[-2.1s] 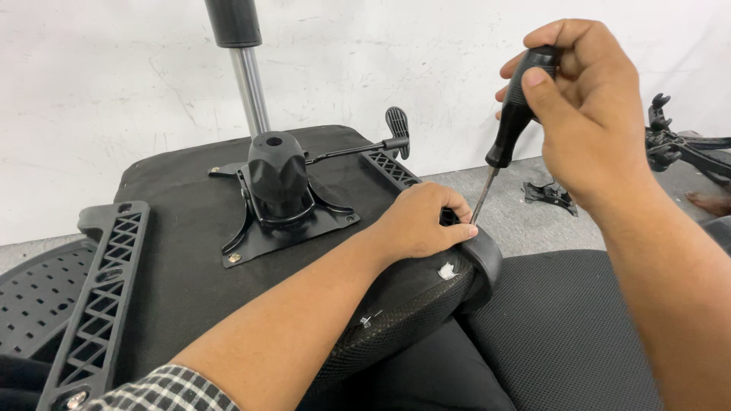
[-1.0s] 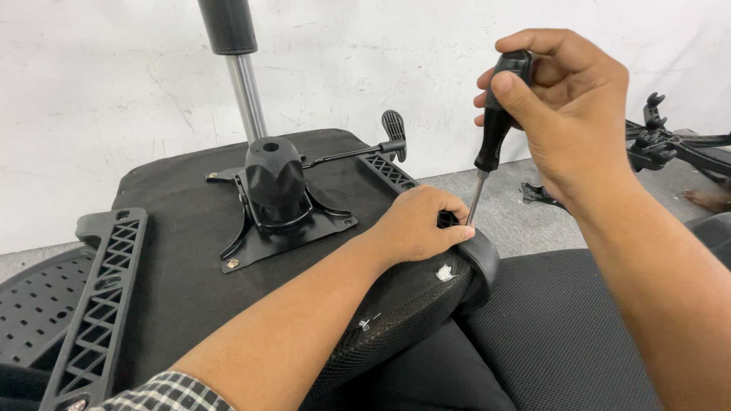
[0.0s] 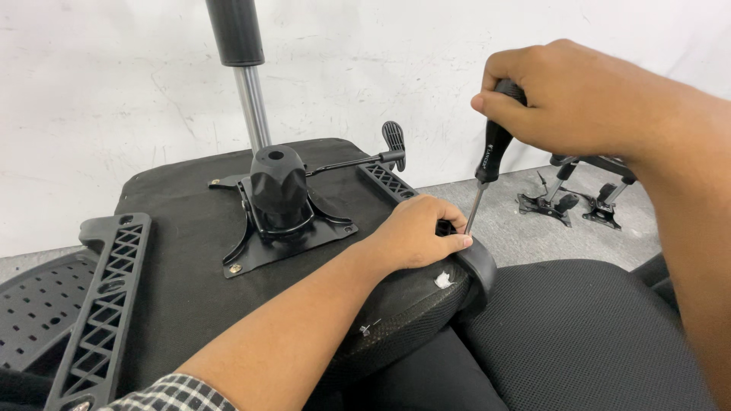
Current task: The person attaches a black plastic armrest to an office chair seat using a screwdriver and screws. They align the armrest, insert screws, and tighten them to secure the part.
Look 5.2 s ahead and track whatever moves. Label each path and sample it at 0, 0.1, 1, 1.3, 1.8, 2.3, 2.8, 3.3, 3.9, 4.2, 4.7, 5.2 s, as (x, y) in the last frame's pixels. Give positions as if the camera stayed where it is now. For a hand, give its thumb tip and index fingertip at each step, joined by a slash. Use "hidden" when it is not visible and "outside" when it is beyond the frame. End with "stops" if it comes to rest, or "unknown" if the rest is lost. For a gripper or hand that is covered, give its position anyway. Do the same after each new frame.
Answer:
black-handled screwdriver: (492, 158) (496, 158) (512, 161) (502, 160) (495, 162) (492, 161) (496, 160) (493, 162) (493, 161) (490, 165) stops
left hand: (470, 244)/(461, 240) (468, 244)/(463, 238) (482, 271)/(455, 248) (479, 266)/(455, 244) (474, 269)/(458, 246) (479, 266)/(454, 245) (475, 266)/(457, 243) (474, 259)/(456, 242) (480, 271)/(455, 245) (481, 271)/(454, 246) (483, 277)/(455, 243) (482, 267)/(454, 245)
right hand: (488, 101)/(504, 104) (490, 96)/(497, 101) (527, 98)/(528, 106) (505, 112)/(507, 117) (503, 101)/(508, 112) (516, 106)/(492, 108) (505, 104)/(491, 104) (494, 105)/(493, 111) (491, 109)/(495, 115) (496, 117)/(486, 127) (477, 115)/(480, 116) (482, 114)/(485, 114)

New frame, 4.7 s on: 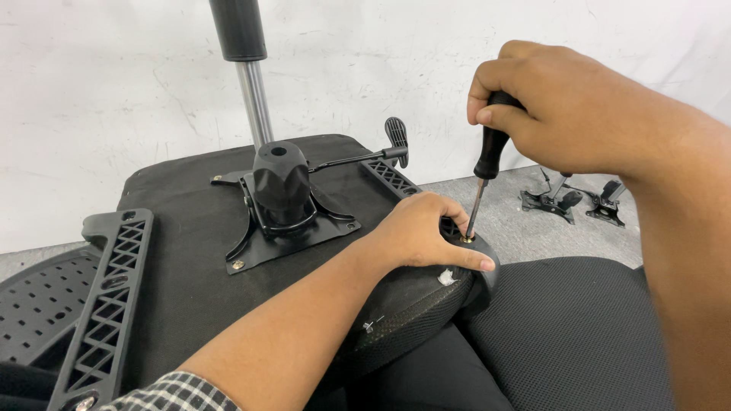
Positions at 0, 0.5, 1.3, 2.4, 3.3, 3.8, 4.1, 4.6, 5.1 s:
left hand: (485, 273)/(457, 240) (484, 264)/(456, 242) (478, 258)/(459, 241) (471, 247)/(458, 236) (475, 266)/(455, 242) (473, 275)/(456, 245) (466, 265)/(458, 242) (476, 258)/(459, 242) (469, 241)/(461, 236)
right hand: (481, 111)/(484, 113) (486, 110)/(489, 111) (505, 102)/(495, 113) (485, 111)/(487, 118) (500, 111)/(528, 119) (482, 108)/(488, 113) (510, 102)/(517, 101) (483, 115)/(491, 124) (485, 118)/(492, 127)

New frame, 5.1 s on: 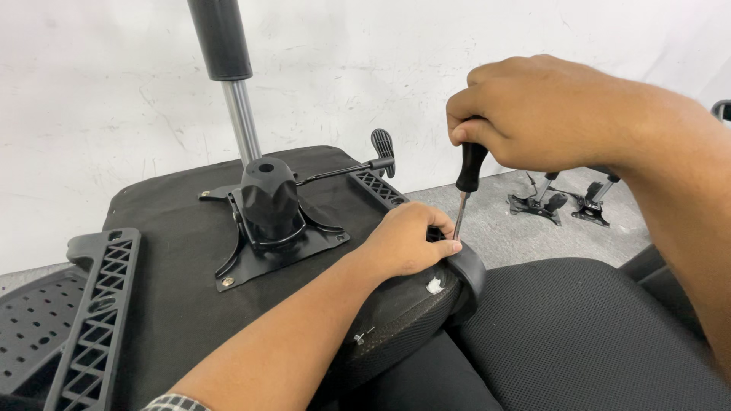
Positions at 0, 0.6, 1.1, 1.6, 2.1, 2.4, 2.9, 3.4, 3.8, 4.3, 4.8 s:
black-handled screwdriver: (469, 171) (474, 173) (479, 170) (479, 167) (482, 169) (483, 170) (484, 171) (485, 173) (481, 175) (478, 172) (469, 168)
right hand: (467, 129)/(475, 137) (468, 132)/(482, 139) (462, 90)/(457, 131) (487, 53)/(512, 105) (494, 50)/(505, 106) (498, 50)/(504, 105) (502, 51)/(505, 105) (510, 54)/(508, 110) (512, 49)/(502, 115) (488, 53)/(481, 112) (458, 53)/(492, 103)

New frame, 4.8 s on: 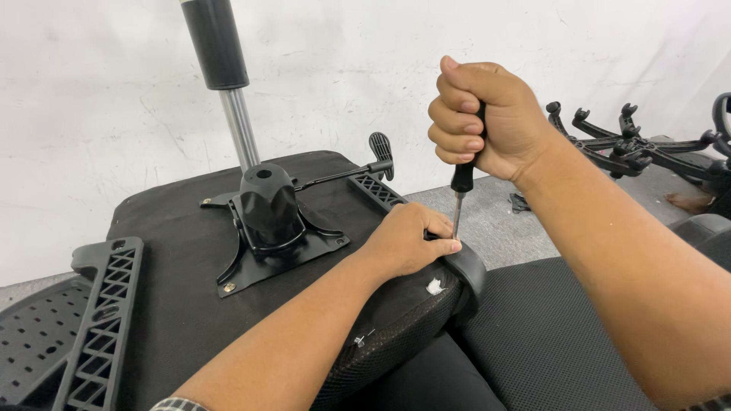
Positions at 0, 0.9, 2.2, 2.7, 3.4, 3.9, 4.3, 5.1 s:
black-handled screwdriver: (464, 170) (466, 173) (479, 173) (469, 167) (472, 169) (476, 167) (476, 167) (482, 165)
right hand: (450, 59)/(485, 106) (480, 44)/(479, 116) (507, 51)/(489, 112) (484, 108)/(459, 83) (465, 116)/(471, 83) (472, 112)/(484, 75) (499, 103)/(491, 84) (504, 94)/(490, 74)

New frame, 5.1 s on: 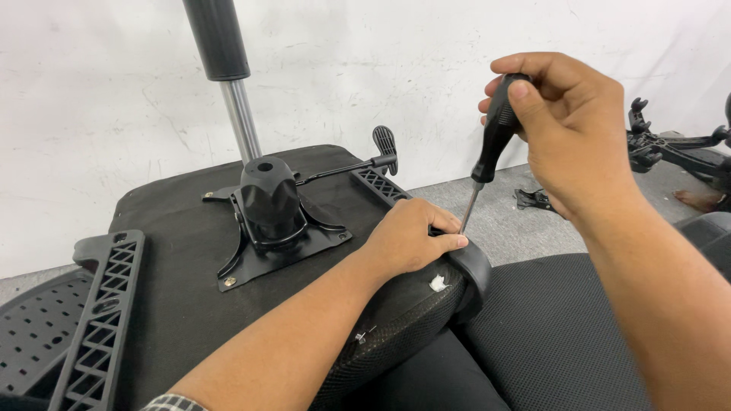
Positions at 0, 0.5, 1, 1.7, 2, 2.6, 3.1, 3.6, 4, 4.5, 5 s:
left hand: (463, 244)/(460, 235) (458, 245)/(449, 241) (461, 244)/(454, 239) (461, 243)/(456, 239) (461, 242)/(459, 235) (460, 249)/(455, 243) (468, 263)/(452, 249) (469, 274)/(454, 249) (465, 251)/(451, 249) (459, 243)/(455, 238) (460, 244)/(454, 241)
right hand: (511, 83)/(496, 63) (506, 97)/(502, 70) (497, 100)/(500, 66) (502, 115)/(497, 72) (487, 106)/(490, 69) (495, 112)/(498, 78) (502, 108)/(501, 73) (498, 113)/(502, 78) (487, 114)/(518, 81) (471, 117)/(489, 71) (480, 109)/(480, 75)

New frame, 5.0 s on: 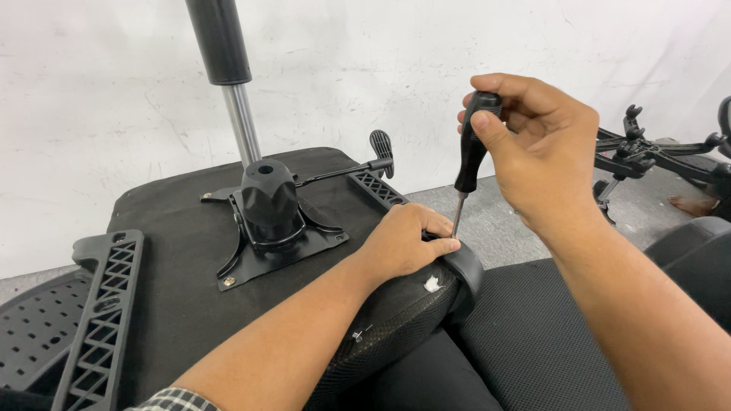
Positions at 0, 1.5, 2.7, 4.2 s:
black-handled screwdriver: (469, 167) (482, 164) (482, 179) (485, 166)
left hand: (456, 246)/(450, 244) (457, 245)/(456, 241) (459, 245)/(459, 231) (468, 263)/(455, 248)
right hand: (474, 114)/(474, 81) (520, 48)/(504, 110) (507, 76)/(511, 118) (512, 33)/(520, 105)

